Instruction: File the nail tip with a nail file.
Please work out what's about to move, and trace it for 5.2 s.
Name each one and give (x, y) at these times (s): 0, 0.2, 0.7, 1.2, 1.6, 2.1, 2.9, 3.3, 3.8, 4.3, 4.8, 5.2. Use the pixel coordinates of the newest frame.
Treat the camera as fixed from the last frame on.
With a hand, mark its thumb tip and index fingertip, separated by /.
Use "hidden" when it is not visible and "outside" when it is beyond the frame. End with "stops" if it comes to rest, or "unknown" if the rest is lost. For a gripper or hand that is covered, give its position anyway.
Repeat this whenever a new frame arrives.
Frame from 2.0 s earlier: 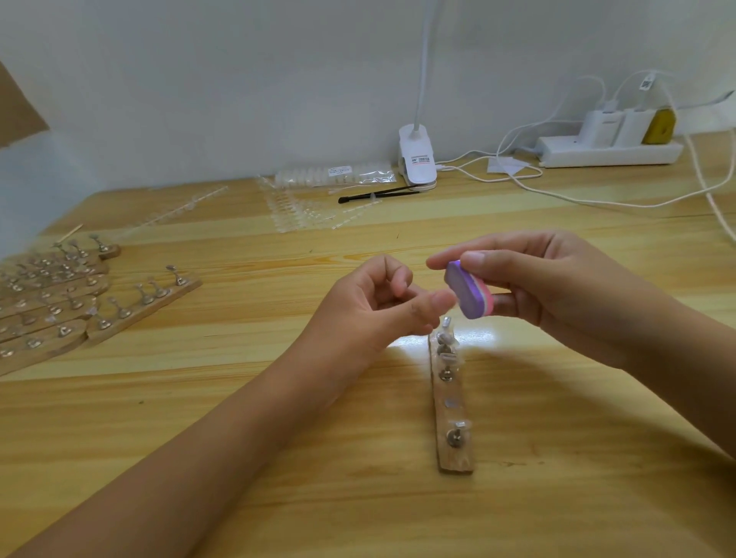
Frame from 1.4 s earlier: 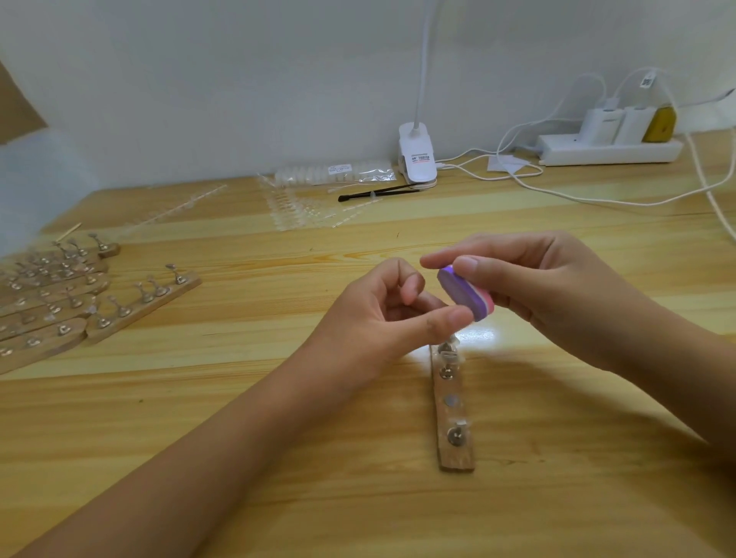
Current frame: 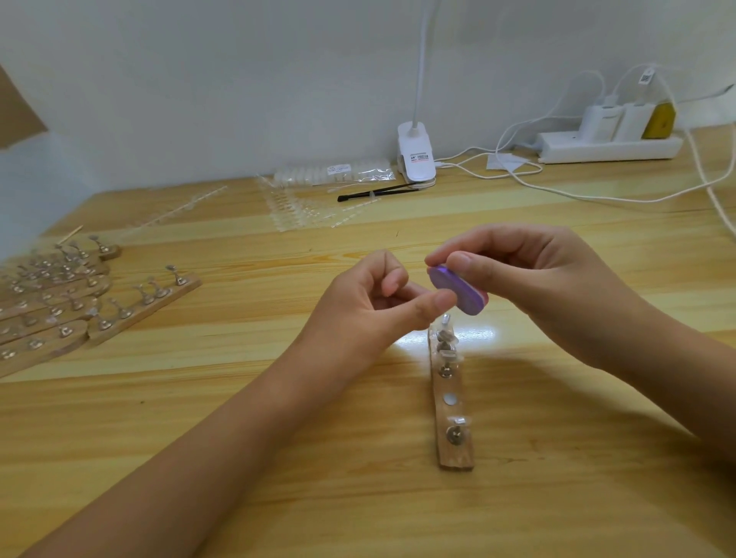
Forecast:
purple and pink nail buffer: (458, 289) (457, 286) (463, 272) (458, 268) (453, 280) (456, 284) (461, 287) (465, 269) (479, 252) (473, 262) stops
metal peg with nail tip: (440, 296) (437, 292) (429, 284) (438, 291) (432, 290) (434, 292) (435, 289) hidden hidden hidden hidden hidden
left hand: (447, 299)/(389, 291) (436, 286)/(383, 280) (426, 269)/(444, 271) (436, 278)/(450, 279) (435, 275)/(444, 278) (439, 276)/(443, 278) (431, 275)/(442, 276) (459, 296)/(461, 283) (471, 356)/(460, 349) (481, 379)/(462, 369) (483, 440)/(427, 396) (499, 400)/(456, 400)
right hand: (460, 261)/(433, 260) (458, 263)/(434, 257) (470, 252)/(451, 242) (469, 250)/(459, 245) (463, 259)/(452, 253) (463, 262)/(452, 253) (464, 264)/(446, 258) (468, 246)/(450, 239) (486, 226)/(470, 227) (479, 239)/(460, 239) stops

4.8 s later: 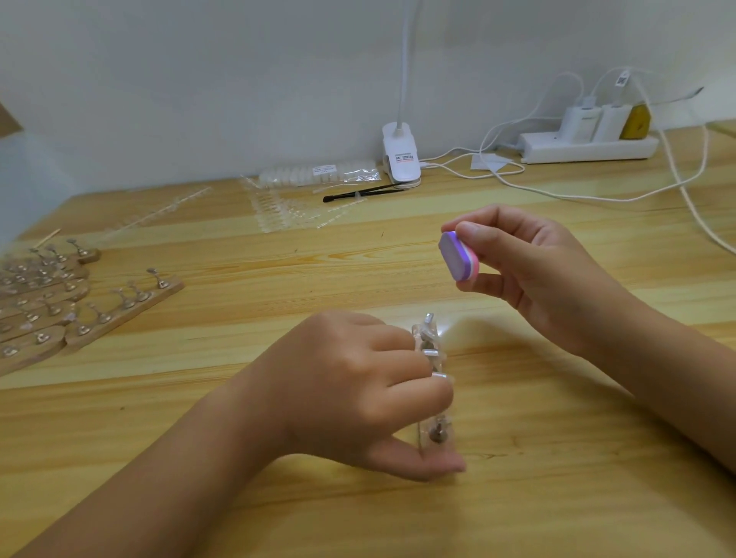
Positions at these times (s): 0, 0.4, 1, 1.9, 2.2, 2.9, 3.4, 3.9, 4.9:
purple and pink nail buffer: (458, 257) (456, 260) (466, 250) (435, 293) (434, 281) (422, 268) (418, 268) (414, 277) (415, 278)
metal peg with nail tip: (439, 431) (444, 434) (397, 262) (407, 262) (402, 261) (403, 268) (400, 267) stops
left hand: (464, 437)/(409, 395) (479, 397)/(438, 398) (419, 270)/(431, 268) (393, 271)/(413, 256) (393, 260)/(408, 260) (397, 270)/(409, 263) (395, 272)/(404, 267) stops
right hand: (463, 232)/(446, 234) (461, 235)/(442, 236) (469, 225)/(433, 229) (441, 266)/(407, 256) (441, 263)/(427, 253) (432, 273)/(418, 238) (427, 275)/(414, 245) (427, 280)/(412, 251) (425, 277)/(416, 244)

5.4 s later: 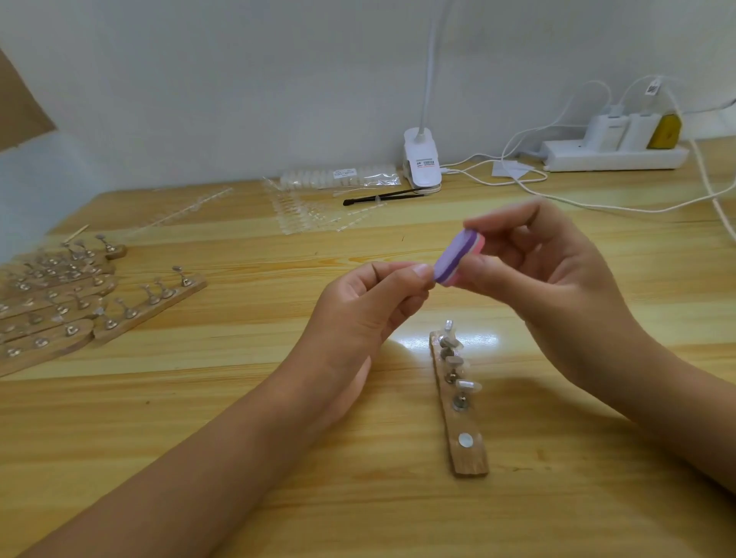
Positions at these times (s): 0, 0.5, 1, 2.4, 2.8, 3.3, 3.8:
purple and pink nail buffer: (458, 257) (459, 251) (467, 246) (454, 271) (457, 270) (465, 276) (459, 272)
metal peg with nail tip: (424, 270) (425, 264) (426, 259) hidden hidden (441, 276) hidden
left hand: (424, 272)/(428, 271) (431, 283)/(433, 280) (426, 264)/(429, 258) (436, 274)/(428, 271) (436, 274)/(427, 275) (444, 283)/(452, 275) (458, 303)/(462, 298)
right hand: (456, 279)/(461, 241) (471, 255)/(488, 223) (484, 258)/(504, 217) (459, 280)/(476, 247) (456, 278)/(475, 249) (481, 254)/(460, 240) (478, 260)/(452, 241)

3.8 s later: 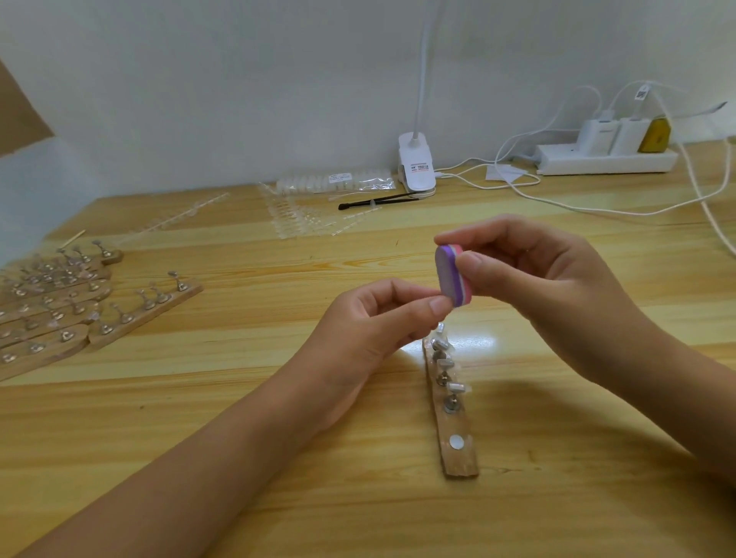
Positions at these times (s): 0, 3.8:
purple and pink nail buffer: (453, 275) (487, 347)

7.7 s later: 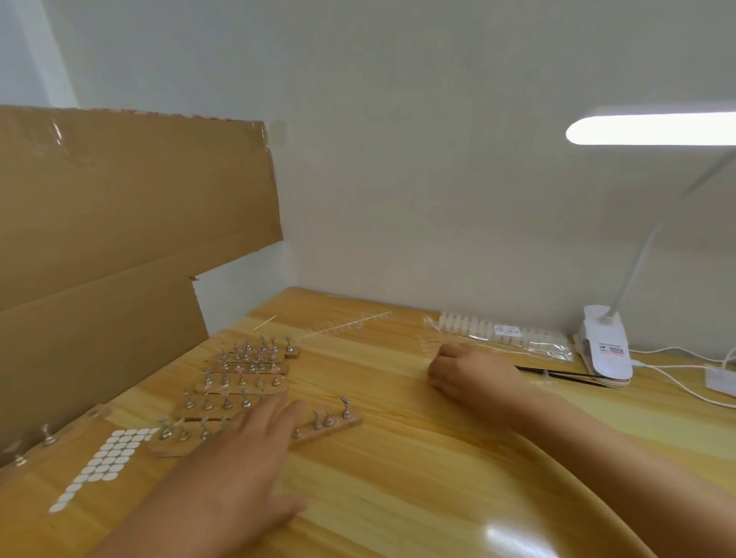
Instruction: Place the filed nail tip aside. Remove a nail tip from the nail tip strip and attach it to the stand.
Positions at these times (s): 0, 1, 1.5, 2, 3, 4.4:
wooden nail stand with five pegs: (313, 429) (568, 541) stops
strip of clear nail tips: (439, 345) (578, 347) (590, 442) (581, 441) (604, 396) (534, 438)
left hand: (329, 451)/(313, 355) (547, 319)/(550, 368) (610, 438)/(604, 434) (608, 426)/(607, 435) (495, 414)/(493, 401) (642, 480)/(619, 467)
right hand: (430, 374)/(429, 370) (705, 346)/(689, 315) (678, 382)/(640, 353) (601, 413)/(598, 409) (643, 417)/(614, 414) (723, 483)/(692, 447)

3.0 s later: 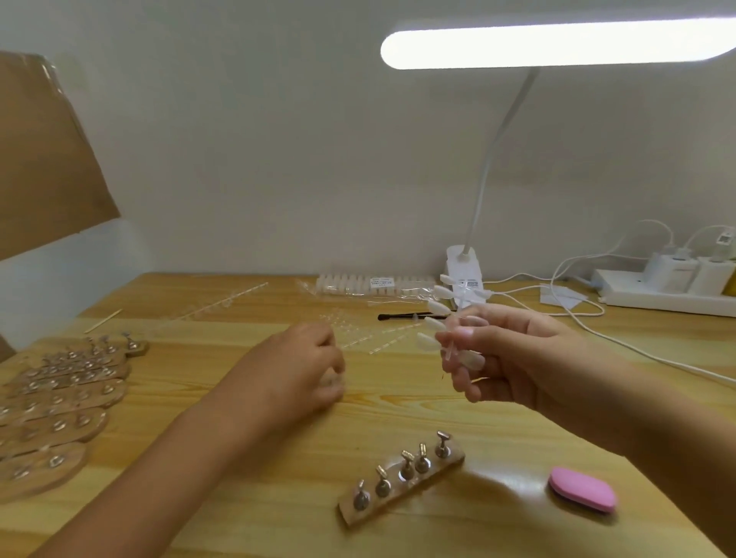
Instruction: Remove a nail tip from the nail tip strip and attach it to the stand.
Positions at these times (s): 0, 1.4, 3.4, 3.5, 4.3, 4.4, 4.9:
strip of clear nail tips: (455, 328) (399, 380) hidden hidden (362, 382) (374, 383) (423, 397)
clear nail tip: hidden (476, 354) (448, 427) (448, 427) (461, 425) stops
left hand: (356, 368)/(356, 355) (442, 405)/(428, 396) unknown
right hand: (455, 341)/(434, 344) (499, 390)/(486, 360) (456, 442)/(426, 420) (459, 444)/(428, 420) (461, 453)/(430, 407) (476, 411)/(443, 359) (459, 402)/(446, 374)

